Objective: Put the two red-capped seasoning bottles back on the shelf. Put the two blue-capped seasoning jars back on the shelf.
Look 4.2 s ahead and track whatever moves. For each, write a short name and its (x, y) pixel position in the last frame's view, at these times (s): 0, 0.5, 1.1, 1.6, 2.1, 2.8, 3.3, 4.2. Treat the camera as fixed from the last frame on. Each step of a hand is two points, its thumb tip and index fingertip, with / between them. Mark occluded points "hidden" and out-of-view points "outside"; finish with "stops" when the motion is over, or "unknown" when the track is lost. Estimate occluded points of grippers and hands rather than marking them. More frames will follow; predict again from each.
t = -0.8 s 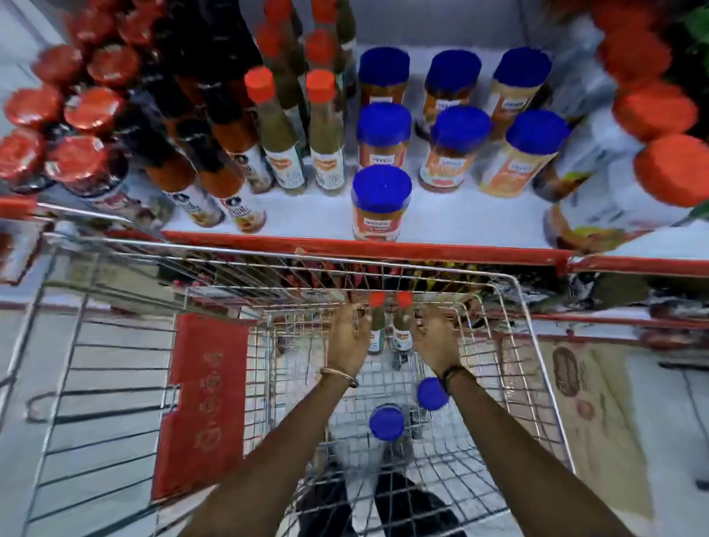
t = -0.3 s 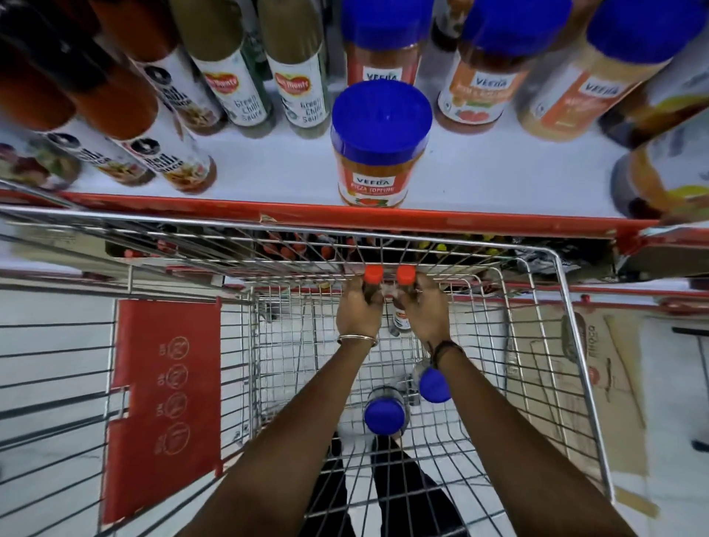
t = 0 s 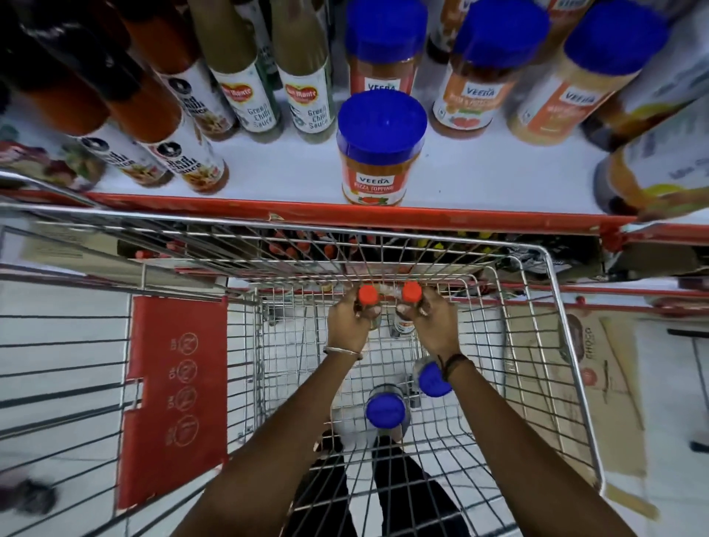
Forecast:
red-capped green sauce bottle: (369, 308) (311, 307) (175, 123) (221, 118) stops
red-capped green sauce bottle: (408, 308) (403, 308) (276, 109) (291, 117) (299, 118) stops
blue-capped jar of reddish sauce: (387, 407) (387, 407) (387, 407) (387, 407) (387, 407) (393, 411) (398, 386) (516, 154)
blue-capped jar of pale orange sauce: (433, 376) (433, 376) (433, 376) (433, 376) (433, 376) (430, 380) (447, 376) (616, 154)
left hand: (378, 308)/(367, 297) (322, 304)/(310, 285) (178, 100)/(142, 65) (221, 98)/(183, 50) (240, 248)/(214, 182) (400, 440)/(392, 389) (391, 412)/(397, 367) (538, 173)/(558, 83)
right hand: (400, 306)/(406, 298) (392, 301)/(406, 286) (215, 49)/(286, 35) (239, 82)/(302, 73) (296, 237)/(345, 174) (446, 401)/(423, 357) (460, 404)/(448, 362) (637, 179)/(643, 95)

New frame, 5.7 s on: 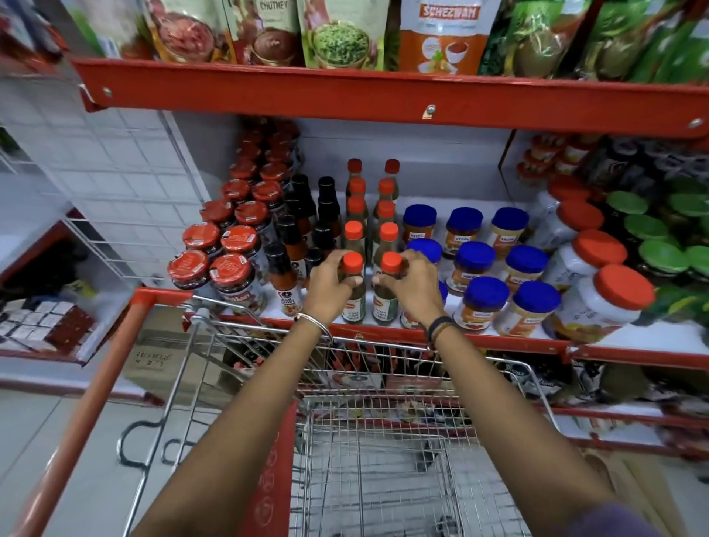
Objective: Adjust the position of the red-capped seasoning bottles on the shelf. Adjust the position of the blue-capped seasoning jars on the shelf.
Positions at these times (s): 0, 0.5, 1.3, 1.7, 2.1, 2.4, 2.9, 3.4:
left hand: (357, 283)/(351, 259) (360, 282)/(349, 271) (366, 291)/(347, 266) (482, 358)/(457, 312) (476, 347)/(469, 297) (469, 350)/(463, 302) (541, 368)/(523, 318) (524, 361)/(511, 308)
right hand: (374, 279)/(390, 269) (375, 279)/(388, 267) (383, 283)/(397, 266) (523, 331)/(504, 317) (539, 313)/(501, 300) (543, 317)/(497, 310) (601, 332)/(561, 315) (613, 316)/(556, 308)

